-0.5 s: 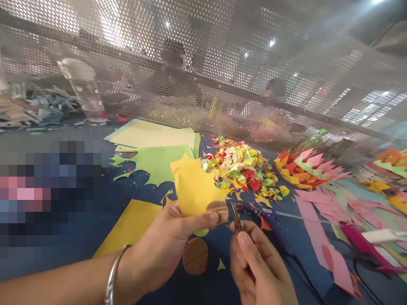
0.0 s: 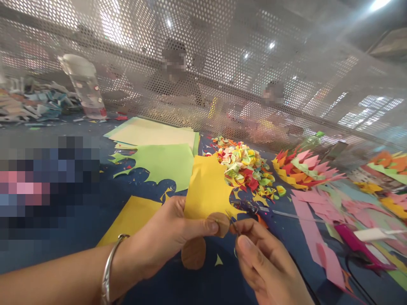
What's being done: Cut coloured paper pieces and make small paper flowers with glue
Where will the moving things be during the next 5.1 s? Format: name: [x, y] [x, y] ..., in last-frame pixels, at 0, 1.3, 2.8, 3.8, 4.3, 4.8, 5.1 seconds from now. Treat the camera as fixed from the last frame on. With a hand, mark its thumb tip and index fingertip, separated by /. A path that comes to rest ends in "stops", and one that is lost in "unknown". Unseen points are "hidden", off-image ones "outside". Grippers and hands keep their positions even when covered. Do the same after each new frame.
yellow paper sheet with scalloped edge: [209, 188] [216, 188] [209, 170] [204, 169] [218, 173] [224, 177] [227, 180]
small round cardboard template: [218, 225] [215, 224] [208, 198] [202, 198] stops
small thread snips: [234, 230] [233, 231] [227, 193] [218, 200] stops
left hand: [226, 226]/[224, 229] [219, 228]/[215, 231] [217, 194]/[216, 196] [209, 193]/[209, 204] [213, 199]/[208, 216] [213, 200]/[209, 210] [212, 197]/[208, 208]
right hand: [241, 232]/[231, 234] [238, 233]/[230, 239] [216, 202]/[220, 197] [219, 200]/[217, 218] [219, 203]/[221, 222] [220, 203]/[225, 224] [219, 202]/[226, 223]

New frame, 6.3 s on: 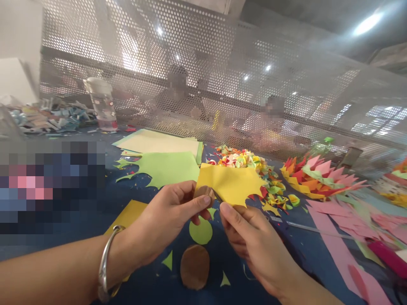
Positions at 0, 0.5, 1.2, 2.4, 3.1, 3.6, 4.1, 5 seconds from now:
yellow paper sheet with scalloped edge: [229, 185] [212, 179] [209, 176] [221, 183] [223, 185] [221, 185] [220, 191] [213, 193]
small round cardboard template: [203, 197] [195, 185] [200, 191] [208, 200] [208, 199] [209, 202] [206, 198] [205, 200]
left hand: [215, 197]/[212, 207] [206, 186]/[202, 196] [210, 192]/[203, 199] [219, 202]/[210, 210] [218, 202]/[213, 210] [219, 205]/[214, 214] [214, 202]/[212, 209] [213, 202]/[211, 216]

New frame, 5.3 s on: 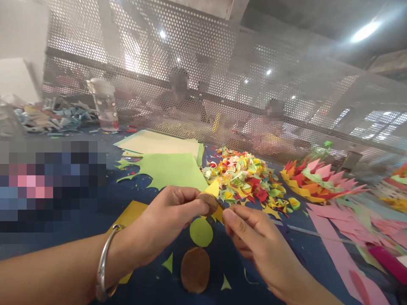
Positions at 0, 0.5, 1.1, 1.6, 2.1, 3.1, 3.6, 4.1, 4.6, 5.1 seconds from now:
yellow paper sheet with scalloped edge: [214, 195] [199, 194] stops
small round cardboard template: [207, 203] [208, 205] [214, 208] [214, 207] [214, 210] [211, 209] [211, 206] [212, 207] [210, 207] [201, 210]
small thread snips: [225, 207] [224, 207] [233, 209] [228, 208] [228, 208] [227, 208] [228, 207] [229, 207] [229, 207] [231, 218]
left hand: [216, 205]/[216, 219] [215, 212]/[215, 223] [227, 208]/[218, 221] [225, 208]/[214, 222] [230, 209]/[217, 224] [224, 207]/[217, 216] [221, 204]/[215, 215] [221, 205]/[215, 214] [220, 204]/[218, 212] [207, 212]/[208, 206]
right hand: [222, 209]/[235, 237] [221, 208]/[233, 233] [221, 210]/[220, 222] [223, 210]/[228, 232] [224, 211]/[228, 235] [222, 212]/[224, 235] [223, 213]/[230, 235] [225, 213]/[234, 237] [225, 213]/[242, 240] [225, 227]/[241, 248]

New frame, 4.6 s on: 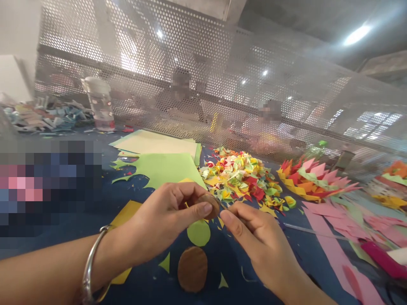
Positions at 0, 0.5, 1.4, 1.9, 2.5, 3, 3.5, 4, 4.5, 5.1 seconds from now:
small round cardboard template: [207, 207] [198, 210] [170, 243] [161, 251] [161, 251] [161, 251] hidden hidden hidden hidden
small thread snips: [226, 207] [228, 217] [248, 275] [251, 277] [251, 270] [251, 264] hidden hidden hidden hidden
green paper circle: [198, 232] [198, 232] [198, 232] [198, 232] [201, 231] [214, 209] [215, 229] [217, 226] [218, 230] [219, 233]
left hand: [216, 204]/[215, 212] [204, 212]/[205, 206] [173, 241]/[171, 239] [177, 238]/[169, 227] [199, 230]/[199, 220] [220, 205]/[214, 211] [230, 231]/[220, 235] [229, 233]/[226, 246] [222, 241]/[224, 253] [223, 236]/[221, 251]
right hand: [222, 212]/[239, 238] [222, 226]/[238, 247] [237, 279]/[249, 288] [239, 277]/[248, 281] [243, 271]/[249, 271] [244, 263]/[253, 261] [232, 236]/[221, 237] [227, 232]/[231, 241] [225, 232]/[233, 242] [224, 230]/[231, 242]

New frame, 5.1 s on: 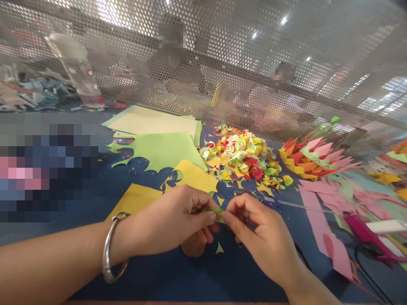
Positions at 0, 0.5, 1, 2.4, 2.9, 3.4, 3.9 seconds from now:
green paper circle: [217, 214] [218, 209] [216, 213] [213, 202] [213, 203] [222, 203] [222, 207]
left hand: [221, 218]/[218, 229] [223, 214]/[220, 219] [217, 221]/[225, 203] [216, 192]/[208, 197] [219, 197]/[218, 201] [233, 202]/[226, 209] [231, 204]/[226, 215]
right hand: [222, 213]/[228, 222] [221, 216]/[225, 228] [225, 222]/[230, 232] [224, 217]/[215, 212] [223, 216]/[215, 209] [228, 210]/[227, 215] [226, 207]/[229, 216]

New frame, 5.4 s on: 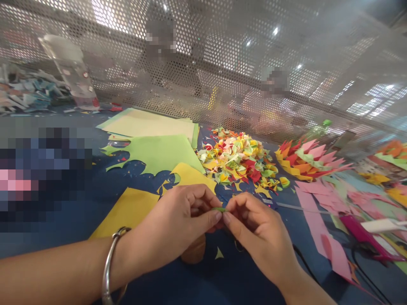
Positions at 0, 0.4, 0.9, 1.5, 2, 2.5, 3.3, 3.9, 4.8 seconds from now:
green paper circle: [221, 210] [219, 209] [223, 208] [222, 209] [216, 213] [217, 216] [219, 220] [207, 224] [206, 222]
yellow paper circle: hidden hidden hidden hidden hidden hidden hidden [173, 224] [204, 200]
left hand: [227, 215]/[220, 215] [227, 216]/[216, 207] [218, 213]/[216, 218] [216, 213]/[213, 220] [215, 218]/[214, 218] [218, 223]/[214, 218] [224, 216]/[223, 216] [166, 225]/[173, 220] [213, 199]/[206, 192]
right hand: [223, 214]/[227, 220] [224, 213]/[228, 219] [225, 213]/[227, 217] [223, 213]/[225, 219] [223, 215]/[227, 225] [222, 216]/[227, 227] [224, 214]/[230, 226] [217, 225]/[220, 233] [226, 212]/[221, 214]

